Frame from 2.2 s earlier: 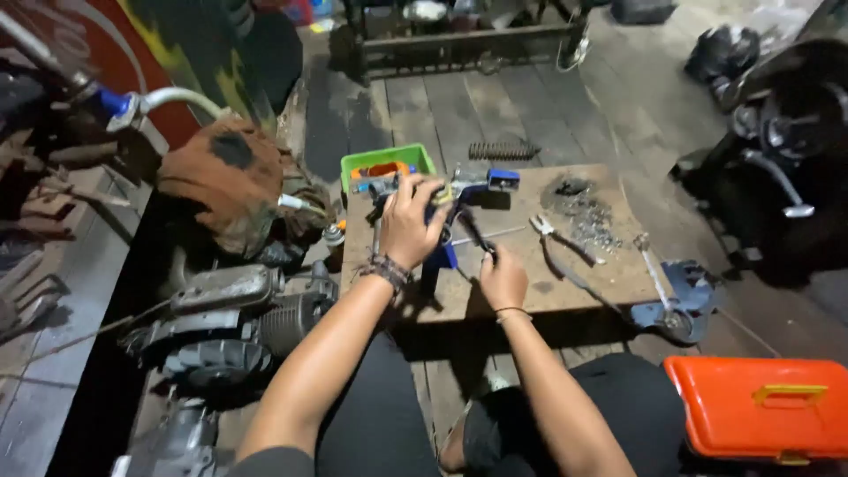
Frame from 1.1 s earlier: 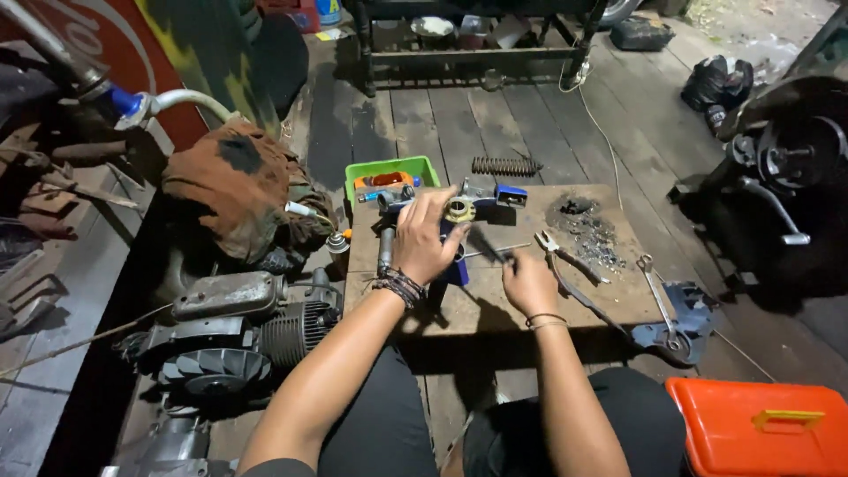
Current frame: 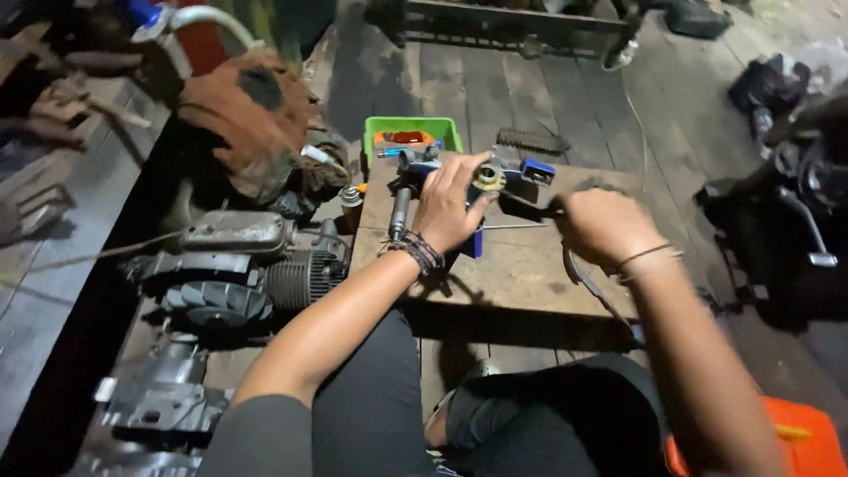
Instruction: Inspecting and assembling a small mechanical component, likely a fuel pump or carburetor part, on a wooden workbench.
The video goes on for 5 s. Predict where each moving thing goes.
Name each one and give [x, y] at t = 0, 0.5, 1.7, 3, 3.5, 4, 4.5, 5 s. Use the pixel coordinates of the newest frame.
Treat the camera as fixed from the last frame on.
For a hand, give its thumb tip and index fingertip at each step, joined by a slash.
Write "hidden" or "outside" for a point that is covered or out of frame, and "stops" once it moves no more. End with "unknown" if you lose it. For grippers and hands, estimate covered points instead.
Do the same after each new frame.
dark flat file with sandpaper: [527, 204] [555, 200] [471, 261] [507, 168] [510, 177] [507, 191] [505, 190] [517, 187]
metal tube with cream pulley and blue bracket: [486, 186] [491, 189] [469, 191] [479, 191] stops
left hand: [495, 197]/[491, 159] [492, 203]/[489, 143] [475, 199]/[463, 145] [498, 200]/[482, 161] [498, 205]/[488, 167] stops
right hand: [558, 222]/[563, 215] [550, 226]/[552, 220] [481, 277]/[489, 278] [534, 183]/[521, 174] [533, 184]/[529, 179] [527, 190]/[528, 185] [529, 193]/[529, 187] [548, 192]/[549, 187]

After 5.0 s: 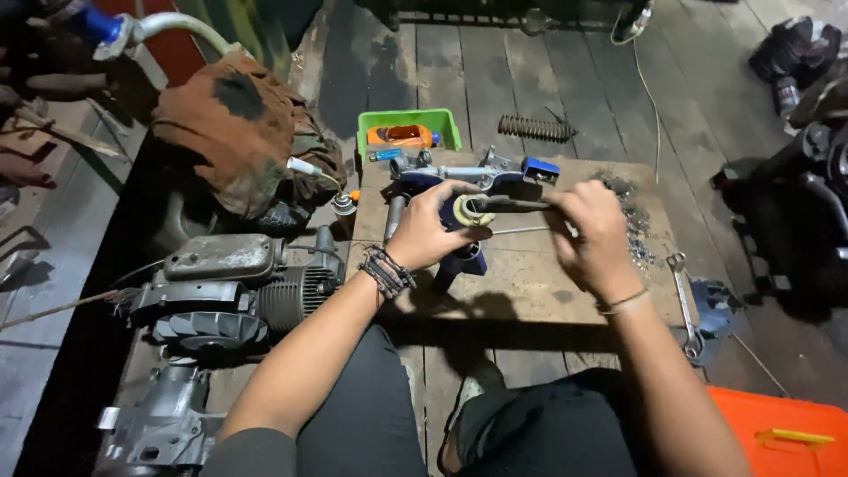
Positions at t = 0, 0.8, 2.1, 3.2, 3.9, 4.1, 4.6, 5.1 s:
dark flat file with sandpaper: [510, 205] [504, 216] [535, 199] [542, 200] [500, 219] [538, 199] [501, 215] [529, 206]
metal tube with cream pulley and blue bracket: [472, 217] [482, 217] [476, 216] [493, 234] [489, 237] [486, 230] [478, 228] [481, 218]
left hand: [491, 235]/[479, 191] [503, 236]/[489, 193] [493, 233]/[484, 187] [500, 257]/[492, 206] [503, 254]/[501, 207] [495, 254]/[490, 203] [492, 245]/[491, 195] [473, 228]/[476, 185]
right hand: [544, 211]/[545, 205] [531, 218]/[530, 211] [565, 209]/[566, 202] [559, 210]/[561, 204] [524, 225]/[526, 217] [558, 212]/[561, 210] [524, 220]/[526, 212] [556, 211]/[557, 203]

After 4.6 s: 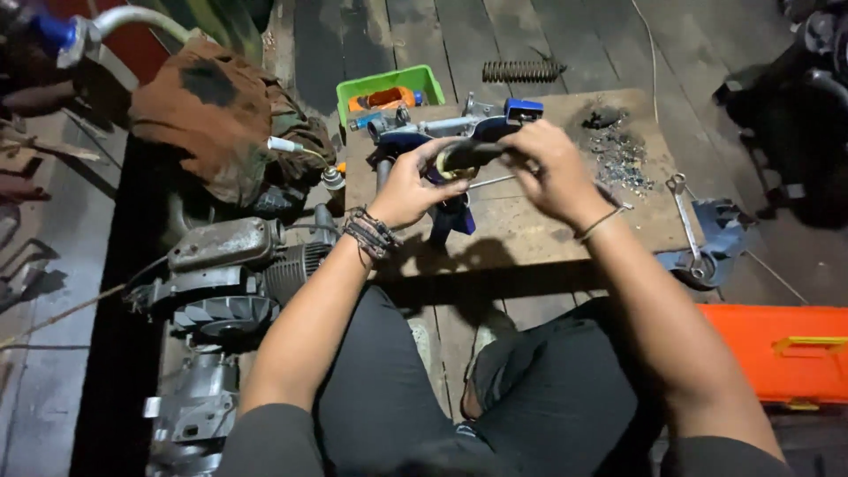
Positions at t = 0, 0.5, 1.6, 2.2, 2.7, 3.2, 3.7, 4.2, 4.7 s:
dark flat file with sandpaper: [477, 154] [506, 141] [466, 163] [474, 161] [494, 141] [502, 141] [490, 150] [467, 181] [484, 157]
metal tube with cream pulley and blue bracket: [454, 170] [456, 159] [455, 156] [450, 156] [450, 157] [450, 155] [455, 156] [445, 154] [442, 152]
left hand: [470, 184]/[463, 134] [449, 170]/[447, 126] [463, 172]/[454, 128] [442, 176]/[444, 119] [446, 170]/[450, 124] [440, 169]/[450, 120] [441, 177]/[456, 129] [436, 168]/[436, 127] [445, 164]/[434, 125]
right hand: [501, 156]/[502, 147] [533, 142]/[534, 133] [493, 147]/[496, 146] [502, 149]/[499, 147] [511, 138]/[511, 140] [529, 136]/[533, 134] [513, 145]/[511, 143] [481, 199]/[482, 184] [492, 180]/[487, 154]

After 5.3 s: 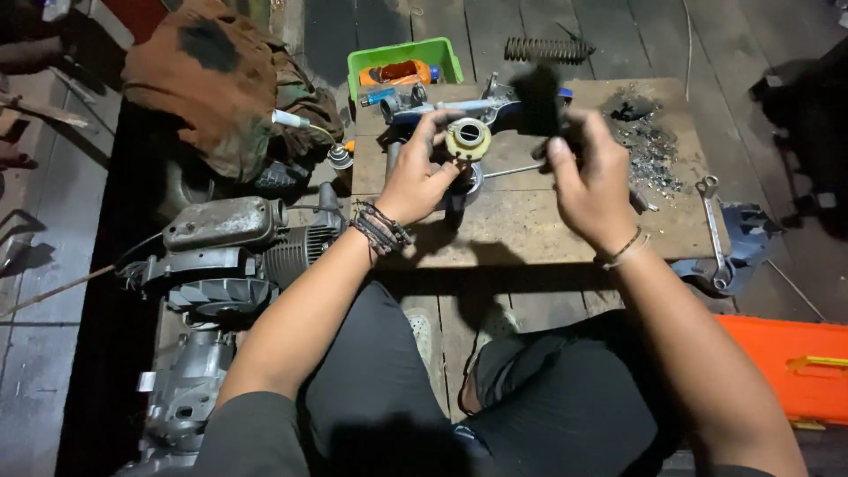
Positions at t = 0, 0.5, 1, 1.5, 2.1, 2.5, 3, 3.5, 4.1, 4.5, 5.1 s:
dark flat file with sandpaper: [541, 103] [495, 166] [489, 172] [526, 133] [529, 131] [548, 121] [540, 146] [535, 149] [542, 130] [537, 131] [544, 132]
metal tube with cream pulley and blue bracket: [468, 144] [481, 145] [470, 152] [468, 157] [473, 155] [464, 158] [471, 168] [488, 174] [479, 165] [486, 165] [494, 163]
left hand: [451, 165]/[462, 109] [457, 168]/[481, 108] [479, 183]/[480, 119] [483, 182]/[462, 126] [480, 177]/[478, 122] [455, 171]/[459, 122] [453, 179]/[478, 133] [476, 189]/[499, 138] [456, 170]/[479, 126] [463, 168]/[485, 132] [500, 184]/[499, 135]
right hand: [551, 144]/[546, 121] [537, 154]/[520, 151] [528, 150]/[515, 151] [560, 132]/[547, 129] [561, 138]/[555, 136] [569, 145]/[559, 136] [513, 171]/[527, 148] [496, 176]/[522, 170] [533, 155]/[535, 157] [511, 155]/[525, 155] [512, 151]/[526, 153]

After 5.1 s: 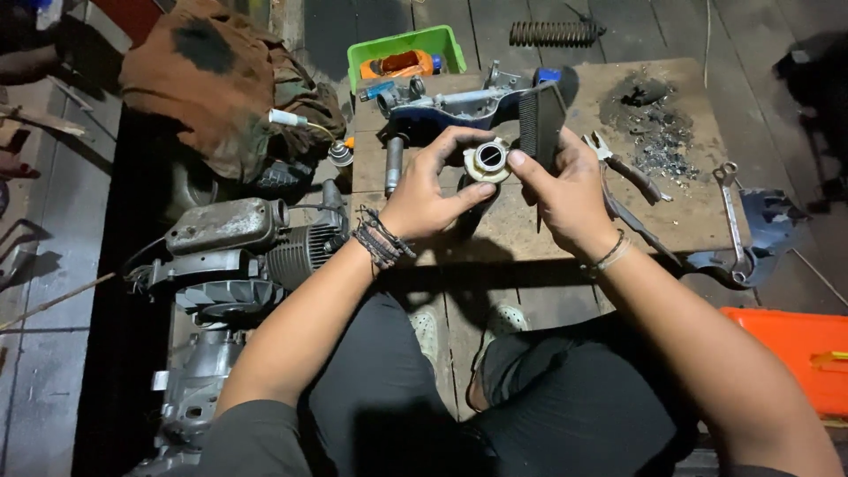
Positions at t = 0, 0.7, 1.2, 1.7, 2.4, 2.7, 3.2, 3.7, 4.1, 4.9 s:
dark flat file with sandpaper: [541, 130] [545, 136] [546, 143] [543, 135] [518, 126] [541, 109] [527, 122] [514, 137] [526, 128] [525, 127]
metal tube with cream pulley and blue bracket: [488, 164] [482, 155] [481, 159] [471, 154] [484, 162] [484, 163] [499, 176] stops
left hand: [494, 188]/[492, 135] [489, 178]/[483, 128] [489, 180]/[482, 130] [472, 167]/[475, 122] [481, 185]/[473, 122] [484, 183]/[476, 127] [498, 199]/[483, 140] stops
right hand: [507, 151]/[522, 152] [518, 153]/[530, 165] [509, 154]/[522, 171] [556, 137]/[548, 145] [536, 146]/[532, 154] [557, 139]/[552, 135] [556, 154]/[552, 133] [540, 161]/[535, 137] [555, 142]/[552, 123] [554, 147]/[554, 133]

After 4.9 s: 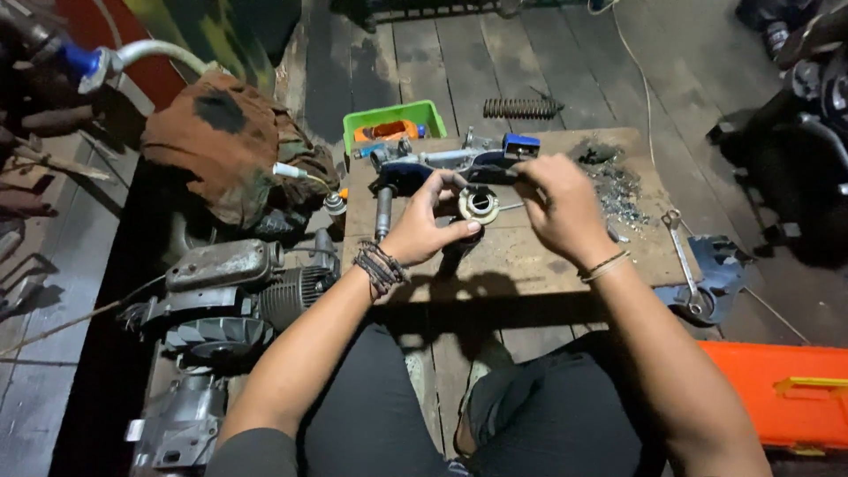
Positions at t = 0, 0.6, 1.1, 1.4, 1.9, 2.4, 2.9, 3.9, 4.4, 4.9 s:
dark flat file with sandpaper: [493, 170] [494, 179] [489, 191] [487, 192] [477, 186] [473, 191] [509, 171] [475, 189] [486, 180] [514, 164]
left hand: [477, 226]/[464, 184] [482, 233]/[472, 188] [486, 237]/[482, 194] [482, 237]/[477, 196] [487, 233]/[484, 195] [488, 233]/[484, 197] [470, 230]/[466, 188] [483, 241]/[474, 196] [476, 234]/[465, 196] [469, 225]/[463, 174]
right hand: [517, 186]/[516, 174] [516, 181]/[511, 172] [514, 190]/[500, 175] [516, 191]/[497, 176] [501, 193]/[489, 174] [493, 193]/[480, 178] [534, 176]/[527, 164] [498, 188]/[487, 174] [509, 183]/[500, 170] [534, 172]/[533, 159]

